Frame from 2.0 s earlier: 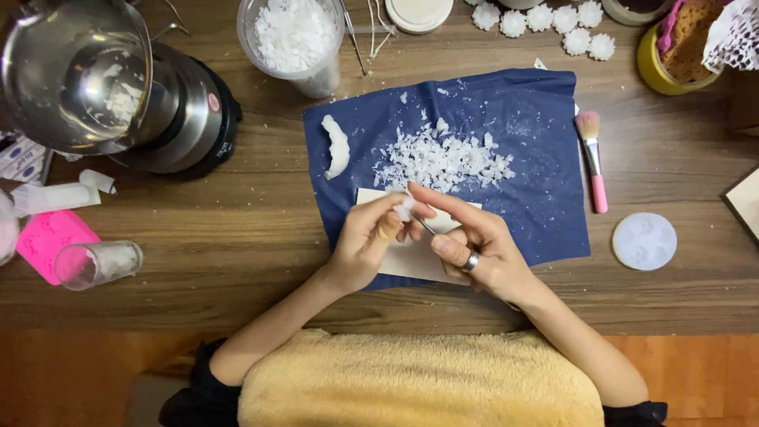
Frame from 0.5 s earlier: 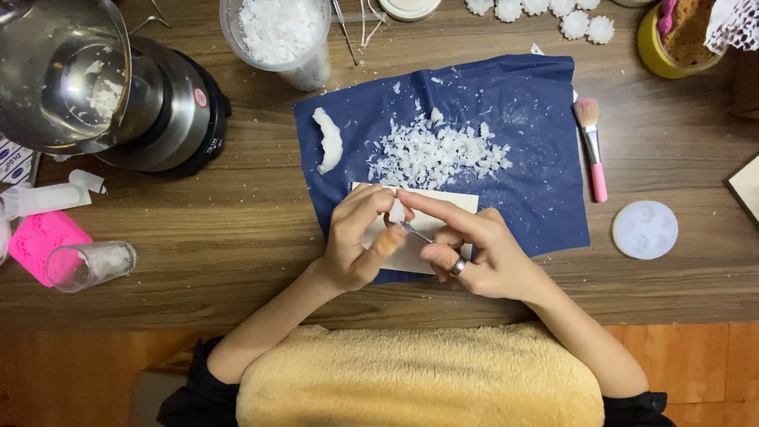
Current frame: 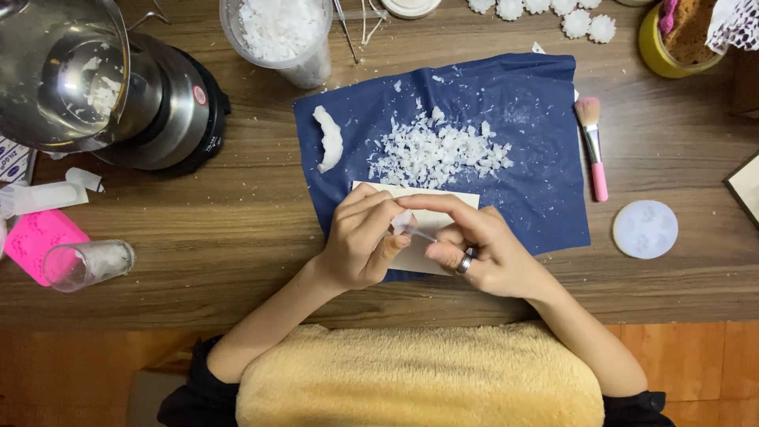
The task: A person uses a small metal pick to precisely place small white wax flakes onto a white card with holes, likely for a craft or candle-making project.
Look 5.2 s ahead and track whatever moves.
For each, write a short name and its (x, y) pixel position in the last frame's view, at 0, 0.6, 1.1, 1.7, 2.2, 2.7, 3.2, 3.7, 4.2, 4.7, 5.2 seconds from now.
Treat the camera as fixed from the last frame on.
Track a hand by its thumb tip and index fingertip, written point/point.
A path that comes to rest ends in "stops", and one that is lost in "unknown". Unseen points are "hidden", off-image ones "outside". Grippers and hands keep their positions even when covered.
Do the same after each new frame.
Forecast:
small white wax piece: (402, 222) (405, 225) (407, 247) (400, 242) (399, 232) (406, 231) (409, 237) (414, 256) (394, 235) (396, 244) (402, 247)
thin metal carving pick: (425, 236) (426, 242) (426, 263) (423, 250) (419, 240) (425, 237) (422, 245) (427, 261) (461, 194) (480, 157) (420, 258)
left hand: (412, 241)/(402, 233) (422, 251)/(408, 229) (427, 274)/(401, 255) (421, 253)/(396, 252) (411, 238)/(394, 249) (411, 236)/(398, 265) (412, 242)/(407, 268) (408, 260)/(433, 267) (384, 242)/(402, 279) (422, 264)/(411, 266) (422, 276)/(395, 258)
right hand: (431, 245)/(407, 200) (432, 246)/(408, 208) (432, 263)/(396, 226) (431, 252)/(397, 227) (422, 242)/(391, 220) (428, 239)/(402, 218) (429, 245)/(400, 224) (437, 260)/(408, 246) (471, 203)/(445, 175) (485, 160)/(463, 120) (430, 264)/(398, 231)

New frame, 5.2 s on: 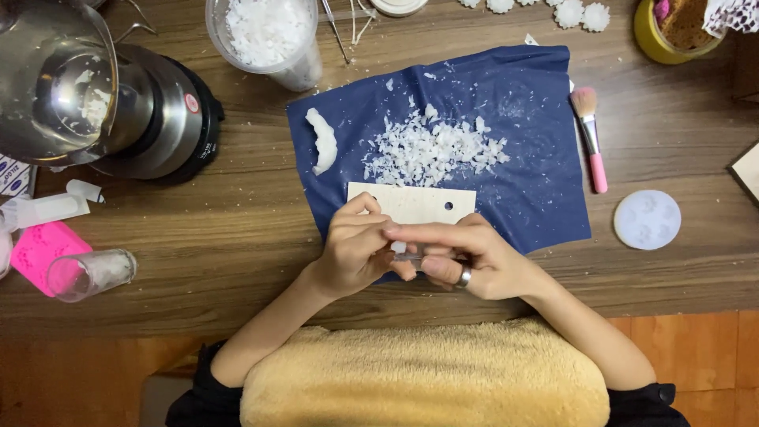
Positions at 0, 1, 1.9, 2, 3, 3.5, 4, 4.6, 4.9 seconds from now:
small white wax piece: (398, 247) (398, 258) (397, 250) (396, 245) (403, 232) (404, 223) (406, 235) (397, 241) (396, 239)
thin metal carving pick: (416, 257) (416, 268) (418, 258) (418, 252) (424, 242) (421, 238) (420, 246) (415, 247) (411, 243)
left hand: (418, 276)/(392, 258) (421, 284)/(397, 263) (424, 266)/(389, 260) (422, 262)/(385, 260) (399, 245)/(401, 235) (407, 235)/(404, 221) (406, 248)/(407, 225) (417, 245)/(405, 220) (413, 238)/(401, 225)
right hand: (427, 263)/(393, 231) (424, 265)/(393, 240) (425, 259)/(400, 236) (429, 255)/(402, 232) (431, 246)/(406, 217) (434, 241)/(406, 209) (431, 246)/(406, 222) (422, 247)/(398, 226) (418, 248)/(396, 225)

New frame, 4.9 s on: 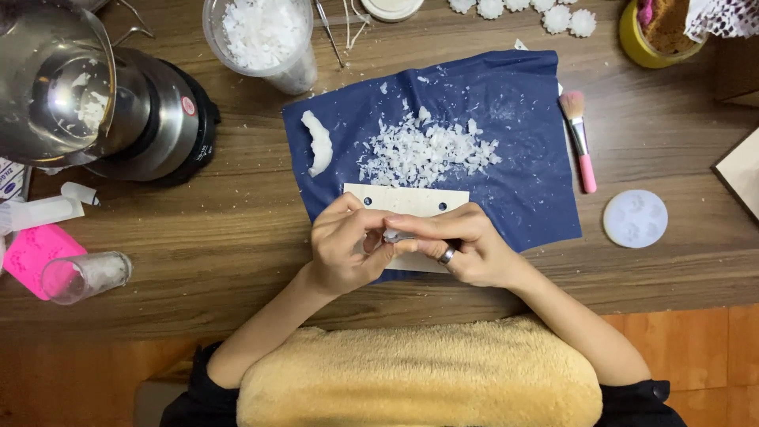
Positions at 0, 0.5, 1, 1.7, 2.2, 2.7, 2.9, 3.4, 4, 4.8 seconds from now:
small white wax piece: (391, 235) (387, 234) (384, 207) (394, 216) (395, 216) (393, 202) (391, 202) (390, 201) (396, 211) (398, 225)
thin metal carving pick: (406, 238) (401, 236) (453, 178) (420, 223) (416, 216) (414, 221) (415, 214) (416, 208) (414, 224) (415, 236)
left hand: (407, 234)/(396, 221) (409, 233)/(390, 231) (407, 215)/(391, 205) (414, 229)/(389, 222) (396, 228)/(399, 226) (383, 207)/(397, 201) (381, 203)/(396, 196) (386, 208)/(397, 194) (403, 222)/(394, 201) (399, 228)/(397, 220)
right hand: (413, 244)/(391, 221) (410, 242)/(388, 225) (443, 179)/(437, 124) (429, 223)/(394, 191) (430, 221)/(398, 198) (428, 224)/(403, 188) (427, 220)/(401, 186) (426, 215)/(400, 183) (427, 227)/(396, 190) (428, 234)/(399, 207)

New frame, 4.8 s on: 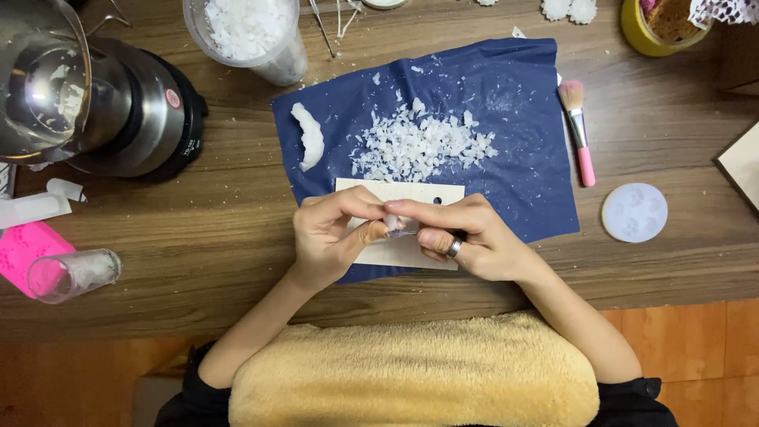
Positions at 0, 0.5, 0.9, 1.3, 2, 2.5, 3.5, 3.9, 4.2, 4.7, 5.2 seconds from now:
small white wax piece: (393, 222) (395, 233) (395, 235) (403, 237) (384, 193) (378, 183) (393, 209) (393, 213) (398, 216) (398, 234) (392, 239)
thin metal carving pick: (410, 232) (411, 238) (412, 239) (416, 235) (435, 180) (432, 161) (411, 208) (412, 221) (415, 226) (419, 244) (414, 242)
left hand: (394, 225)/(391, 217) (397, 232)/(387, 235) (397, 236)/(388, 237) (404, 241)/(397, 237) (396, 206)/(397, 175) (378, 194)/(394, 167) (407, 217)/(401, 205) (404, 220)/(396, 212) (405, 225)/(402, 213) (410, 241)/(401, 230) (412, 257)/(405, 233)
right hand: (423, 231)/(393, 203) (419, 237)/(391, 218) (412, 237)/(388, 222) (424, 232)/(399, 221) (443, 188)/(418, 151) (439, 176)/(424, 125) (422, 215)/(393, 184) (420, 223)/(387, 191) (422, 227)/(392, 193) (429, 247)/(394, 226) (425, 243)/(395, 235)

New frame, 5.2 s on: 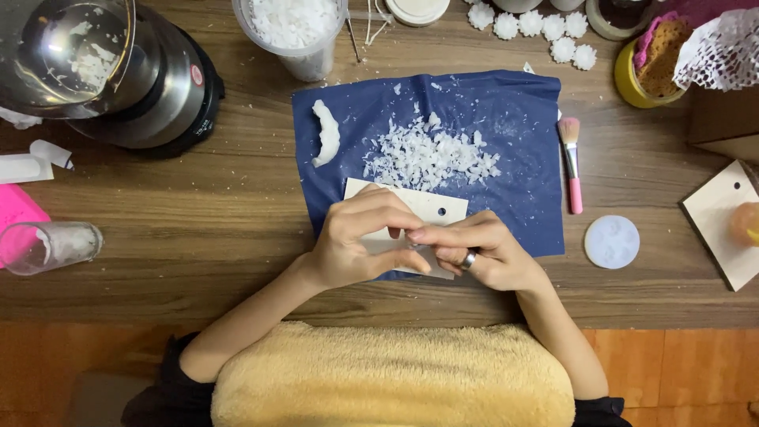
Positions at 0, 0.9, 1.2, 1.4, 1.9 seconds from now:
small white wax piece: (414, 241) (397, 192) (393, 179) (397, 176) (412, 196)
thin metal carving pick: (428, 247) (449, 194) (440, 179) (446, 180) (428, 210)
left hand: (433, 259)/(426, 237) (413, 199)/(422, 208) (381, 173)/(411, 159) (394, 178)/(406, 158) (412, 208)/(416, 188)
right hand: (438, 249)/(412, 238) (460, 205)/(437, 177) (452, 194)/(432, 163) (455, 187)/(434, 156) (442, 215)/(422, 182)

